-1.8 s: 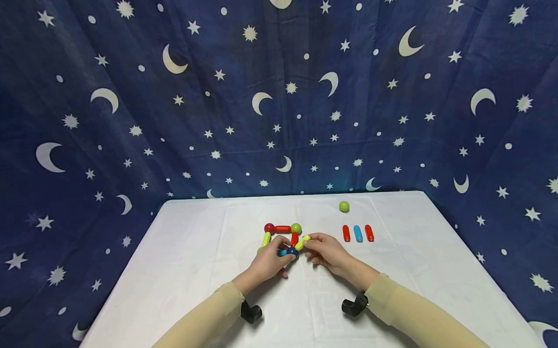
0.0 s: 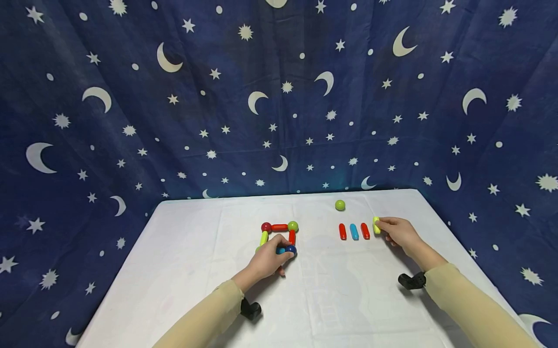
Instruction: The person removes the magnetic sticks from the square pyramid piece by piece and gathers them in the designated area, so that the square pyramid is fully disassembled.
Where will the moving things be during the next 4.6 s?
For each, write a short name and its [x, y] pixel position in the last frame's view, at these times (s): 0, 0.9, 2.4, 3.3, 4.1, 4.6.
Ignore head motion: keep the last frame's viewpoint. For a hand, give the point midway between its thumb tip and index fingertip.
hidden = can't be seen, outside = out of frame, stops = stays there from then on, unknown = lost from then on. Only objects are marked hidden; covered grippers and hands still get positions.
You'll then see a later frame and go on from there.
dark blue magnetic ball: [291, 251] [292, 252] [291, 252] [294, 250] [298, 249] [309, 240]
dark red magnetic ball: [266, 227] [266, 227] [266, 227] [266, 229] [265, 231] [268, 243]
light blue magnetic stick: [281, 250] [281, 250] [278, 252] [280, 252] [280, 256] [280, 272]
left hand: [294, 252] [294, 253] [283, 254] [288, 254] [287, 259] [289, 274]
right hand: [380, 222] [380, 227] [308, 248] [294, 253] [299, 251] [307, 242]

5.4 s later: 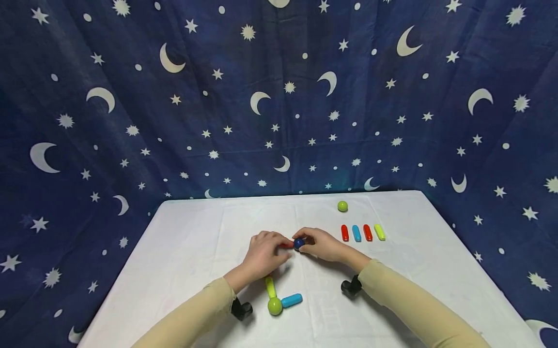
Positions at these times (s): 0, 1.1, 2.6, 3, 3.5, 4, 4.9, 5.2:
dark blue magnetic ball: [299, 244] [298, 247] [357, 202] [355, 206] stops
left hand: [293, 253] [292, 248] [282, 249] [282, 250] [282, 249] [282, 249] [271, 244] [282, 242]
right hand: [297, 245] [299, 248] [361, 203] [359, 206] [359, 207] [358, 206] [334, 200] [299, 237]

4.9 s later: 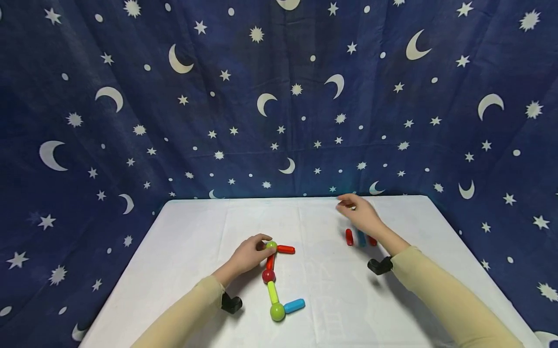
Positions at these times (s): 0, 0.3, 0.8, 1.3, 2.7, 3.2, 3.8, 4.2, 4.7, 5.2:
red magnetic stick: [286, 249] [296, 248] [299, 248] [300, 247] [398, 232] [395, 236] stops
green magnetic ball: [271, 246] [282, 243] [286, 242] [287, 241] [288, 241] [287, 242] [288, 241] [287, 243] [291, 242] [293, 242]
red magnetic stick: [270, 262] [279, 259] [282, 257] [282, 257] [283, 257] [283, 257] [283, 257] [283, 256] [285, 253] [286, 252]
dark red magnetic ball: [269, 276] [274, 272] [278, 270] stops
yellow-green magnetic stick: [273, 293] [276, 288] [278, 285] [278, 285] [279, 285] [279, 285] [278, 285] [279, 285] [275, 282] [271, 279]
green magnetic ball: [277, 312] [277, 307] [278, 304] [278, 304] [278, 304] [278, 304] [279, 304] [278, 304] [272, 301] [266, 296]
light blue magnetic stick: [295, 305] [295, 305] [296, 304] [296, 303] [296, 304] [296, 304] [296, 304] [296, 303] [289, 302] [283, 302]
left hand: [275, 246] [286, 244] [291, 243] [292, 243] [292, 243] [291, 244] [291, 243] [289, 245] [288, 253] [289, 252]
right hand: [339, 203] [303, 240] [299, 251] [299, 250] [401, 232] [398, 235] [399, 236] [404, 226] [336, 228] [296, 241]

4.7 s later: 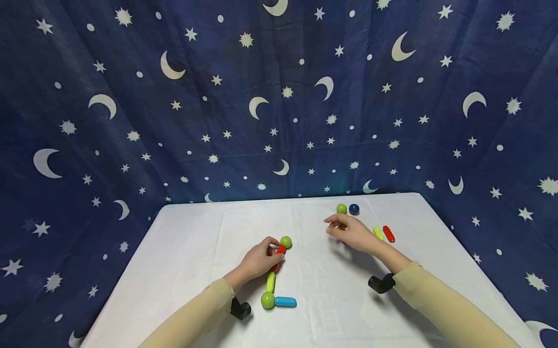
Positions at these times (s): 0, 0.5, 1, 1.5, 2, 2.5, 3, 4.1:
green magnetic ball: [286, 243] [288, 242] [291, 245] [291, 246] [292, 241] [299, 235] [361, 201] [367, 208]
green magnetic ball: [268, 301] [262, 297] [258, 296] [258, 297] stops
light blue magnetic stick: [285, 302] [279, 301] [274, 303] [274, 302] [274, 303] stops
right hand: [329, 227] [291, 241] [292, 247] [291, 247] [293, 244] [301, 236] [364, 200] [373, 209]

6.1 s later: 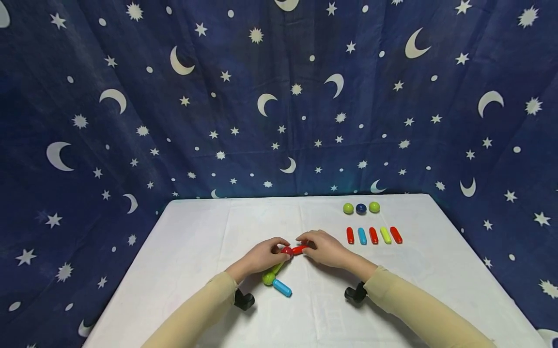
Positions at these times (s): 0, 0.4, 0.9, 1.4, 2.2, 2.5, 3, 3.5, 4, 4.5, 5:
red magnetic stick: [298, 250] [301, 250] [301, 253] [305, 250] [407, 224] [408, 232] stops
left hand: [291, 254] [292, 253] [292, 253] [291, 254] [292, 254] [291, 254] [292, 254] [292, 254] [293, 252] [283, 263] [284, 261]
right hand: [302, 247] [300, 253] [299, 259] [303, 251] [408, 223] [411, 231] [409, 232] [409, 232] [411, 214] [331, 229] [291, 252]

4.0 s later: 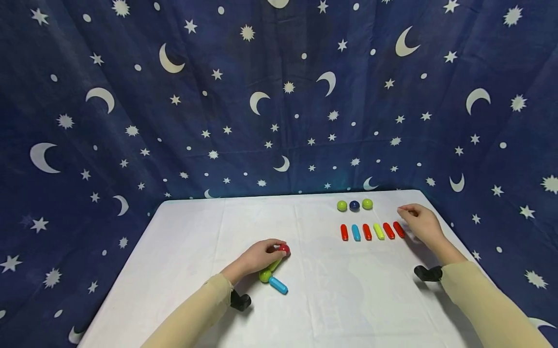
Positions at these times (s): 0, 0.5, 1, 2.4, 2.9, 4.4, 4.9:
dark red magnetic ball: [284, 250] [284, 251] [286, 249] [293, 242] [366, 198] [379, 204] [379, 204]
left hand: [287, 251] [278, 262] [279, 259] [279, 264] stops
right hand: [403, 210] [325, 226] [286, 250] [294, 243] [368, 197] [386, 205] [386, 205]

